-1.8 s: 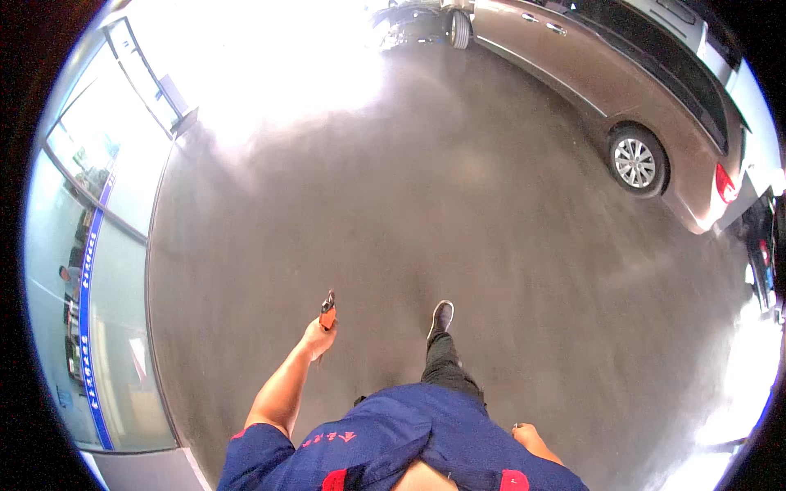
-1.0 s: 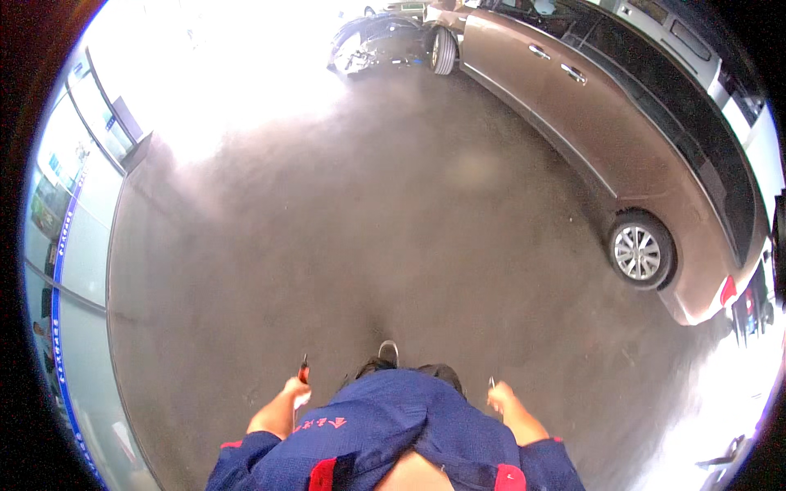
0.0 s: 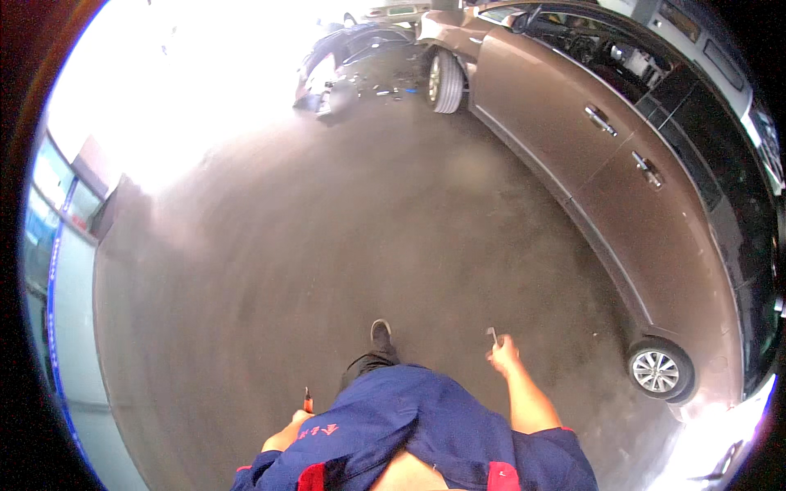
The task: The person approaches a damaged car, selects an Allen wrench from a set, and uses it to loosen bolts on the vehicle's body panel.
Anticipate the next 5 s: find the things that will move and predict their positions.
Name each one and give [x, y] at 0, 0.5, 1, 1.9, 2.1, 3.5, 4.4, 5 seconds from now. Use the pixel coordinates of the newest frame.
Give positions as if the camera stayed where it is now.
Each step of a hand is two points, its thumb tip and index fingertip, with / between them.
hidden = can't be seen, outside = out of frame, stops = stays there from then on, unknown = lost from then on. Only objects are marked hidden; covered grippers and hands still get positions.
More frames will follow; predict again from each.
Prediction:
Allen key set in orange and black holder: [308, 403] [325, 192] [326, 178] [409, 28] [425, 14] [456, 3] stops
L-shaped metal Allen key: [494, 336] [470, 280] [454, 118] [472, 26] outside outside stops
left hand: [307, 410]/[302, 411] [329, 201]/[328, 202] [326, 185]/[325, 183] [415, 32]/[413, 31] [431, 18]/[430, 18] [458, 3]/[462, 10] stops
right hand: [493, 346]/[497, 340] [466, 274]/[467, 277] [458, 113]/[456, 117] [471, 26]/[472, 30] outside outside stops

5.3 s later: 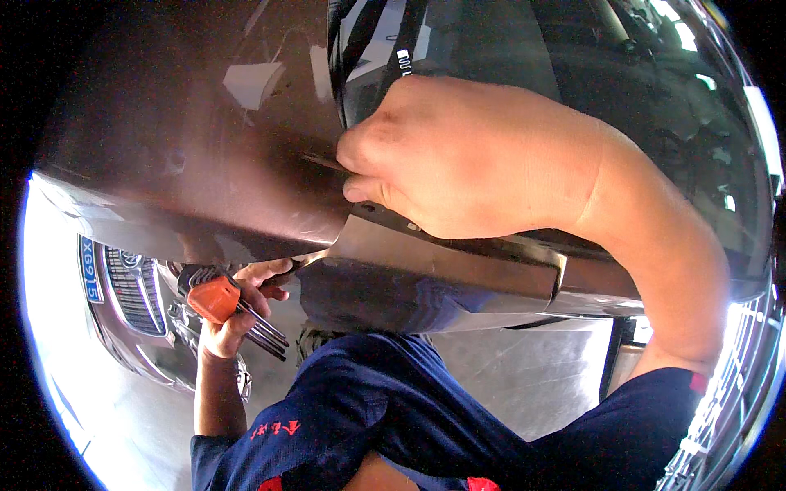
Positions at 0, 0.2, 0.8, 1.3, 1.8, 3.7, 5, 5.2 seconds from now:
Allen key set in orange and black holder: [215, 300] [214, 299] [211, 298] [212, 300] [211, 298] [209, 289] [320, 175] [322, 181]
L-shaped metal Allen key: [327, 163] [331, 154] [323, 145] [322, 147] [324, 150] [438, 146] hidden hidden
left hand: [247, 317]/[263, 311] [248, 316]/[262, 313] [250, 317]/[260, 307] [249, 314]/[258, 305] [246, 316]/[257, 309] [253, 306]/[282, 266] [366, 246]/[379, 181] [382, 243]/[381, 181]
right hand: [383, 187]/[393, 180] [403, 180]/[408, 175] [396, 177]/[406, 171] [373, 179]/[405, 169] [400, 182]/[403, 175] [459, 147]/[464, 157] [402, 169]/[445, 184] [415, 172]/[448, 189]

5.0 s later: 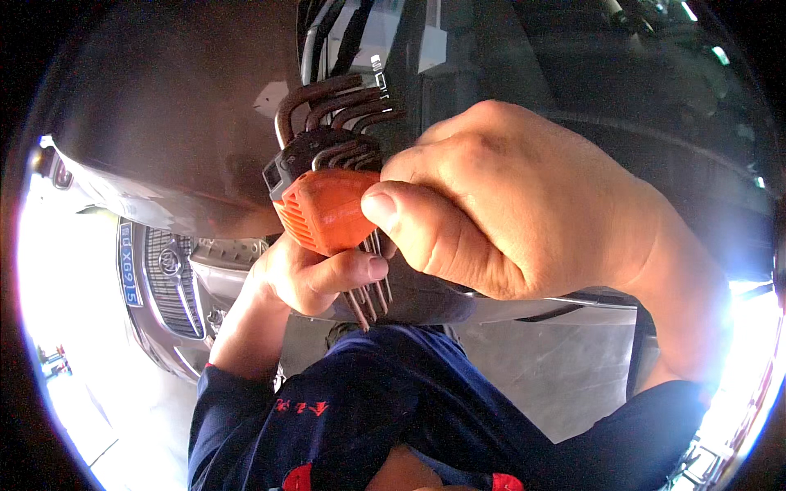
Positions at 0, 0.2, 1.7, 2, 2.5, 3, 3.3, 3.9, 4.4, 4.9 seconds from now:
Allen key set in orange and black holder: [329, 206] [331, 213] [347, 233] [354, 233] [365, 239] [353, 237] [347, 224] [355, 231] [333, 201] [253, 220]
L-shaped metal Allen key: hidden hidden hidden hidden hidden hidden hidden [543, 174] [532, 233] [531, 194]
left hand: [375, 277]/[391, 208] [389, 275]/[393, 208] [390, 292]/[418, 218] [394, 291]/[428, 220] [398, 295]/[443, 238] [389, 292]/[417, 235] [382, 292]/[400, 218] [389, 319]/[394, 227] [381, 271]/[388, 240] [320, 315]/[361, 219]
right hand: [383, 215]/[444, 219] [397, 217]/[446, 224] [469, 232]/[488, 237] [483, 232]/[498, 237] [517, 252]/[520, 248] [509, 242]/[520, 240] [554, 229]/[551, 233] [591, 242]/[550, 227] [501, 250]/[482, 207] [601, 285]/[585, 226]

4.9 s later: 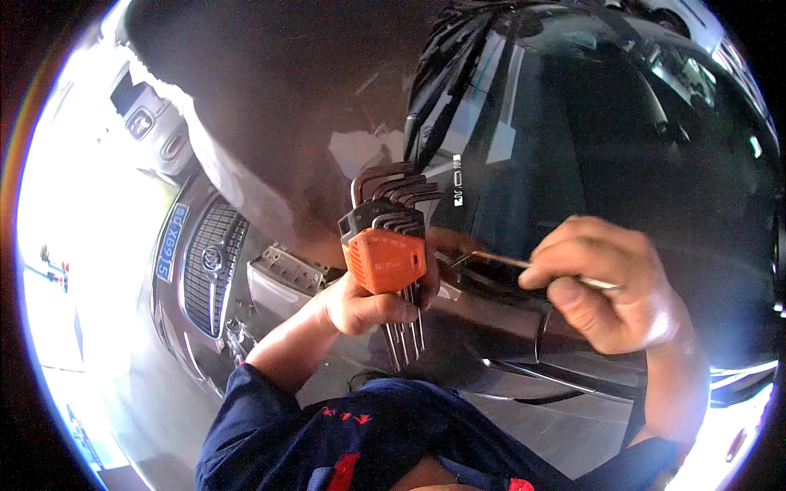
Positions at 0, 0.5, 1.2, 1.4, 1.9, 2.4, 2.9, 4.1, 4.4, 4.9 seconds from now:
Allen key set in orange and black holder: [384, 254] [406, 303] [382, 323] [380, 321] [393, 321] [392, 321] [402, 325] [387, 312] [390, 310] [388, 297]
L-shaped metal Allen key: [522, 264] [460, 298] [362, 344] [360, 340] [349, 358] [370, 343] [387, 330] [360, 278] [379, 262] [371, 286]
left hand: [412, 315]/[441, 274] [423, 359]/[431, 347] [393, 377]/[410, 359] [391, 378]/[409, 360] [396, 376]/[414, 357] [396, 374]/[408, 360] [418, 373]/[422, 368] [413, 352]/[421, 345] [410, 355]/[424, 351] [419, 334]/[416, 337]
right hand: [543, 295]/[537, 275] [543, 380]/[539, 316] [424, 350]/[390, 311] [418, 349]/[387, 313] [372, 361]/[371, 342] [438, 315]/[376, 283] [408, 312]/[422, 312] [393, 226]/[391, 215] [400, 211]/[411, 199] [390, 293]/[409, 290]

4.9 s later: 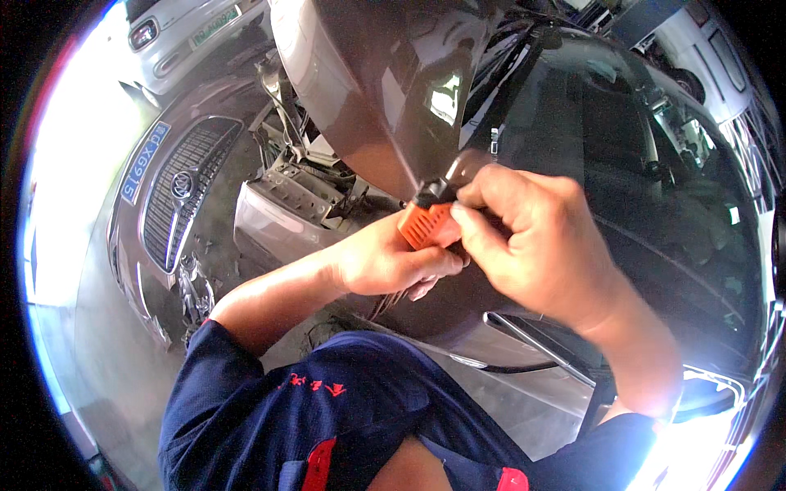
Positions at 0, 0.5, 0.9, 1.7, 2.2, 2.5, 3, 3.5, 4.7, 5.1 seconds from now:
Allen key set in orange and black holder: [430, 223] [411, 231] [407, 241] [405, 276] [405, 244] [422, 254] [427, 242] [442, 225] [290, 151] [360, 132]
L-shaped metal Allen key: [445, 195] [417, 218] [406, 231] [401, 271] [406, 246] [444, 264] [448, 249] [465, 219] hidden hidden
L-shaped dark steel Allen key: hidden hidden hidden hidden hidden hidden [483, 220] [503, 198] [582, 207] [571, 272]
left hand: [456, 266]/[449, 270] [422, 288]/[447, 289] [404, 309]/[437, 311] [372, 337]/[425, 354] [403, 307]/[432, 308] [425, 311]/[447, 300] [439, 290]/[439, 291] [458, 255]/[451, 274] [293, 160]/[300, 158] [369, 115]/[367, 118]
right hand: [477, 201]/[495, 203] [498, 197]/[489, 195] [488, 212]/[482, 223] [467, 232]/[436, 210] [476, 249]/[496, 225] [490, 248]/[500, 232] [497, 237]/[509, 225] [520, 191]/[533, 190] [576, 236]/[579, 225] [588, 280]/[600, 246]

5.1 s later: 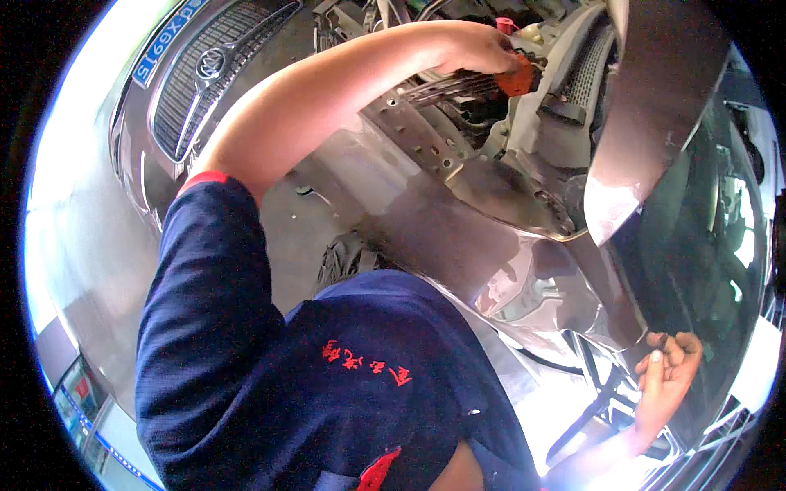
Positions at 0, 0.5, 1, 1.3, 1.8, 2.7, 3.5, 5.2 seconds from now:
Allen key set in orange and black holder: [510, 77] [578, 72] hidden hidden hidden hidden hidden hidden
L-shaped dark steel Allen key: [651, 340] [647, 342] [650, 342] [660, 338] [675, 313] [640, 263] hidden hidden
left hand: [537, 70]/[518, 63] [611, 75]/[583, 59] [620, 115]/[606, 89] [591, 105]/[577, 79] [590, 102]/[574, 76] [584, 106]/[567, 84] [564, 90]/[544, 74] [699, 298]/[695, 290]
right hand: [659, 354]/[678, 335] [659, 349]/[675, 329] [651, 355]/[666, 335] [659, 346]/[668, 333] [672, 325]/[678, 307] [651, 276]/[643, 267] [649, 286]/[644, 285] [644, 272]/[639, 271]

